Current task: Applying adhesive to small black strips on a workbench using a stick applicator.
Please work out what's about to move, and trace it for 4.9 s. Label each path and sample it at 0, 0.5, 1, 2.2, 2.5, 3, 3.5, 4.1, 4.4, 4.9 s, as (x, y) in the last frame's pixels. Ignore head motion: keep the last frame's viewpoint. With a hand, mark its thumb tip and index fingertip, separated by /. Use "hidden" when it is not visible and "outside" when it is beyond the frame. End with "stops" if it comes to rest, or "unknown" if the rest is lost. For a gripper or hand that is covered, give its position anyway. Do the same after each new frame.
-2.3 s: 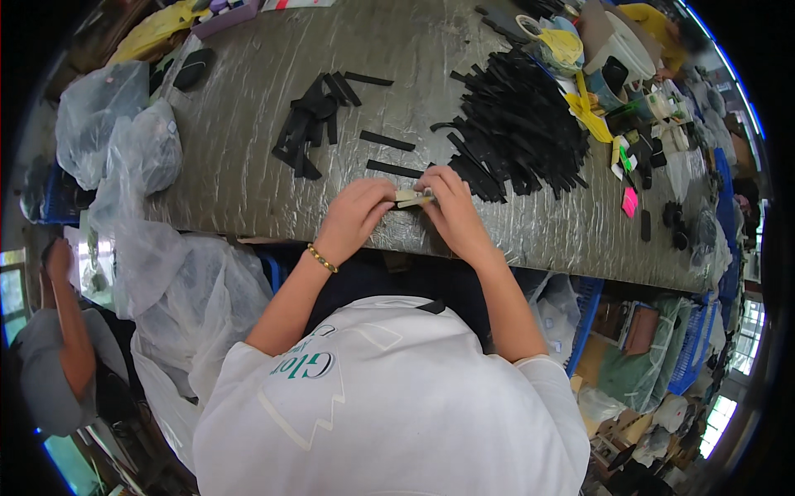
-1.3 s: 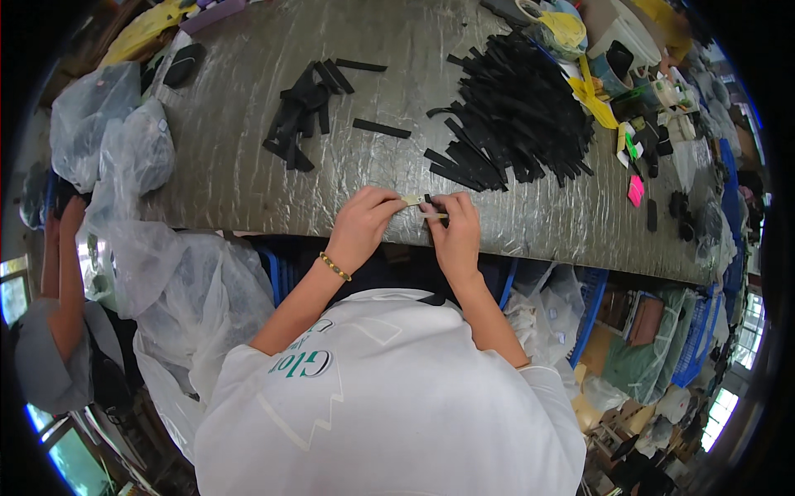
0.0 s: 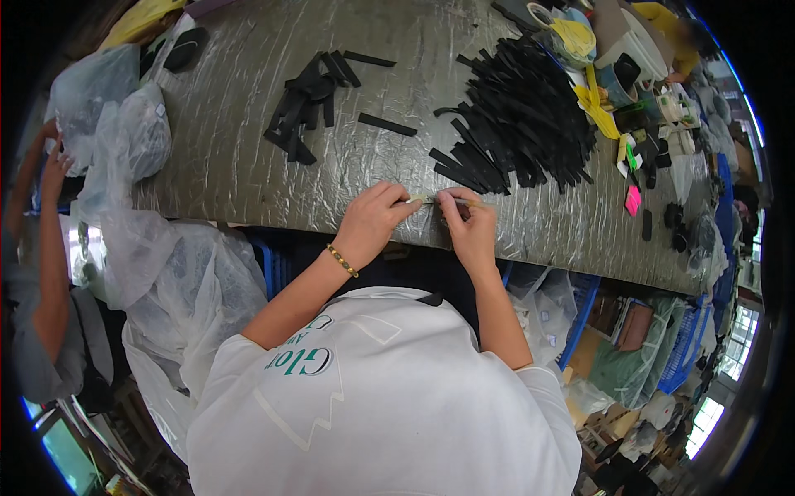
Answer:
flat pale yellowish strip tool: (414, 201) (410, 198) (412, 191) (404, 163) (407, 201) (410, 198) stops
thin stick applicator: (457, 201) (444, 205) (427, 201) (466, 208) (428, 213) (437, 213) (470, 198) (453, 198) (451, 204) (437, 201)
small black strip: (424, 201) hidden hidden (457, 174) stops
small black strip: (388, 124) (388, 124) (388, 124) (412, 160) (408, 195) (426, 195) (425, 198) (425, 198) hidden hidden
left hand: (402, 217)/(418, 206) (402, 207)/(415, 188) (402, 206)/(411, 188) (386, 170)/(389, 162) (388, 216)/(397, 203) (393, 217)/(408, 203) (398, 216)/(415, 203) (401, 217)/(418, 203) (400, 211)/(419, 187) (403, 208)/(414, 179)
right hand: (439, 198)/(438, 198) (424, 204)/(423, 202) (431, 202)/(430, 187) (461, 201)/(468, 182) (418, 213)/(424, 192) (426, 207)/(436, 201) (465, 187)/(456, 193) (436, 197)/(437, 196) (429, 203)/(429, 203) (431, 198)/(428, 187)

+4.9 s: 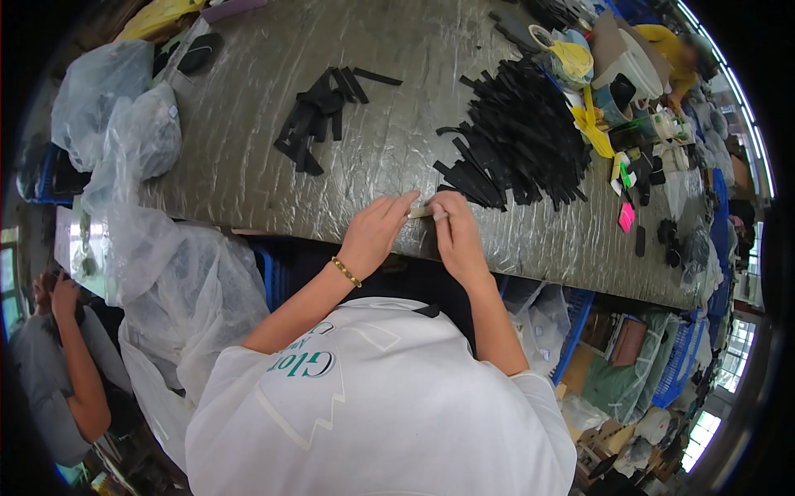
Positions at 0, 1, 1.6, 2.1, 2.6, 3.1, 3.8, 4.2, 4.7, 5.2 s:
flat pale yellowish strip tool: (414, 211) (267, 169) (322, 176) (411, 225) (421, 221) (422, 221) (423, 222) (420, 220) (416, 217) (393, 199)
thin stick applicator: (437, 216) (340, 189) (400, 212) (432, 252) (437, 242) (460, 223) (455, 227) (438, 225) (432, 224) (428, 225)
small black strip: hidden hidden (374, 185) (420, 227) (430, 223) (433, 221) hidden hidden hidden (402, 222)
left hand: (404, 222)/(416, 194) (266, 180)/(261, 174) (322, 190)/(317, 180) (399, 227)/(406, 219) (403, 235)/(418, 224) (403, 236)/(422, 227) (404, 235)/(422, 226) (403, 228)/(424, 197) (403, 228)/(423, 199) (374, 210)/(374, 199)
right hand: (431, 213)/(428, 203) (341, 188)/(350, 173) (409, 198)/(405, 183) (430, 239)/(433, 225) (430, 233)/(440, 226) (454, 218)/(448, 223) (441, 223)/(439, 226) (422, 223)/(420, 222) (436, 228)/(437, 213) (423, 228)/(423, 208)

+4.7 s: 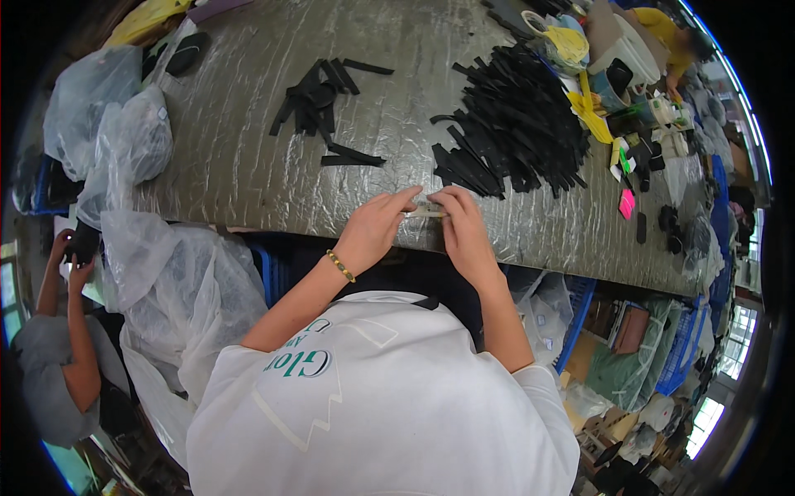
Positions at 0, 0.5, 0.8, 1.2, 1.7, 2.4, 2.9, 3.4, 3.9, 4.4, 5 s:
flat pale yellowish strip tool: (412, 208) (389, 191) (319, 166) (327, 167) (401, 216) (405, 215) (405, 214) (404, 216) (400, 204) (394, 192) (392, 201)
thin stick applicator: (429, 215) (425, 215) (447, 204) (394, 198) (421, 242) (439, 225) (446, 217) (444, 221) (423, 219) (408, 202) (444, 219)
small black strip: hidden (398, 214) (440, 186) (444, 188) (448, 190) (448, 190) (448, 190) (448, 190) (448, 190) hidden hidden
small black strip: (345, 161) (345, 161) (345, 161) (364, 167) (409, 222) (415, 218) (414, 217) (407, 217) (399, 217) (391, 217) hidden
small black strip: (355, 154) (355, 154) (355, 154) (355, 154) (355, 154) (355, 154) (355, 154) (355, 154) (355, 154) (355, 154) (394, 197)
left hand: (399, 220)/(419, 189) (369, 203)/(369, 192) (320, 180)/(317, 172) (326, 180)/(323, 169) (384, 226)/(390, 218) (380, 231)/(401, 220) (385, 232)/(407, 220) (383, 230)/(408, 214) (386, 220)/(407, 188) (373, 201)/(377, 190) (368, 217)/(380, 206)
right hand: (433, 218)/(434, 204) (420, 219)/(419, 199) (438, 198)/(445, 183) (401, 182)/(401, 171) (415, 230)/(423, 218) (432, 216)/(438, 211) (428, 213)/(427, 215) (423, 220)/(423, 217) (408, 215)/(409, 213) (411, 203)/(411, 184) (436, 214)/(445, 198)

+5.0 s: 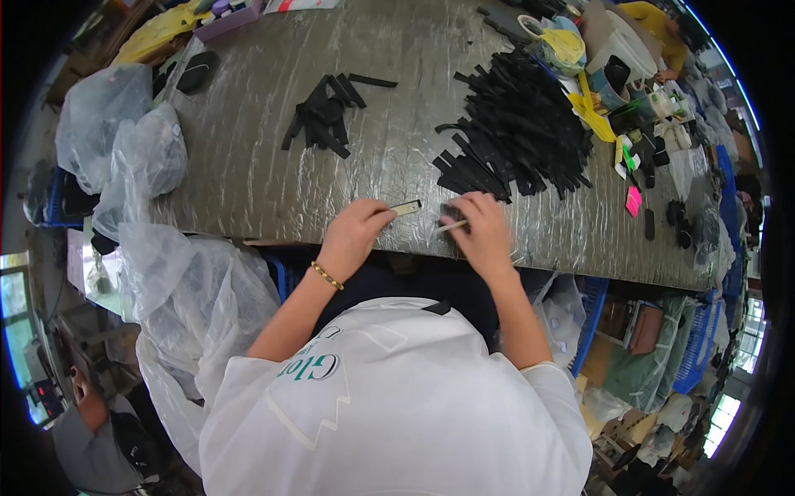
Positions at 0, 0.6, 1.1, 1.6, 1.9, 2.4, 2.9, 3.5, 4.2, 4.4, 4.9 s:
flat pale yellowish strip tool: (402, 210) (404, 213) (403, 212) (403, 213) (400, 216) (402, 210) (357, 183) (301, 167) (365, 181) (350, 181) (413, 219)
thin stick applicator: (453, 226) (431, 230) (446, 212) (445, 211) (430, 216) (417, 215) (406, 239) (316, 148) (394, 192) (408, 193) (428, 216)
small black strip: (404, 205) (417, 210) (412, 212) (412, 211) (407, 213) (398, 215) (388, 218) (462, 183) stops
small bunch of black strips: (320, 119) (320, 119) (320, 119) (320, 119) (320, 119) (320, 119) (320, 119) (323, 110) (343, 155) stops
small black strip: hidden hidden hidden hidden hidden hidden hidden hidden (388, 175) (395, 178) (419, 222)
left hand: (379, 226)/(390, 215) (385, 233)/(404, 216) (388, 231)/(412, 215) (388, 231)/(412, 215) (389, 223)/(406, 191) (387, 223)/(402, 193) (345, 201)/(346, 192) (294, 191)/(291, 184) (352, 200)/(351, 191) (339, 201)/(339, 191) (396, 228)/(403, 219)
right hand: (446, 221)/(453, 205) (424, 222)/(430, 213) (434, 210)/(432, 211) (430, 211)/(430, 209) (415, 217)/(414, 215) (420, 216)/(416, 202) (406, 227)/(405, 209) (328, 139)/(322, 118) (394, 190)/(397, 174) (412, 193)/(415, 184) (431, 224)/(435, 222)

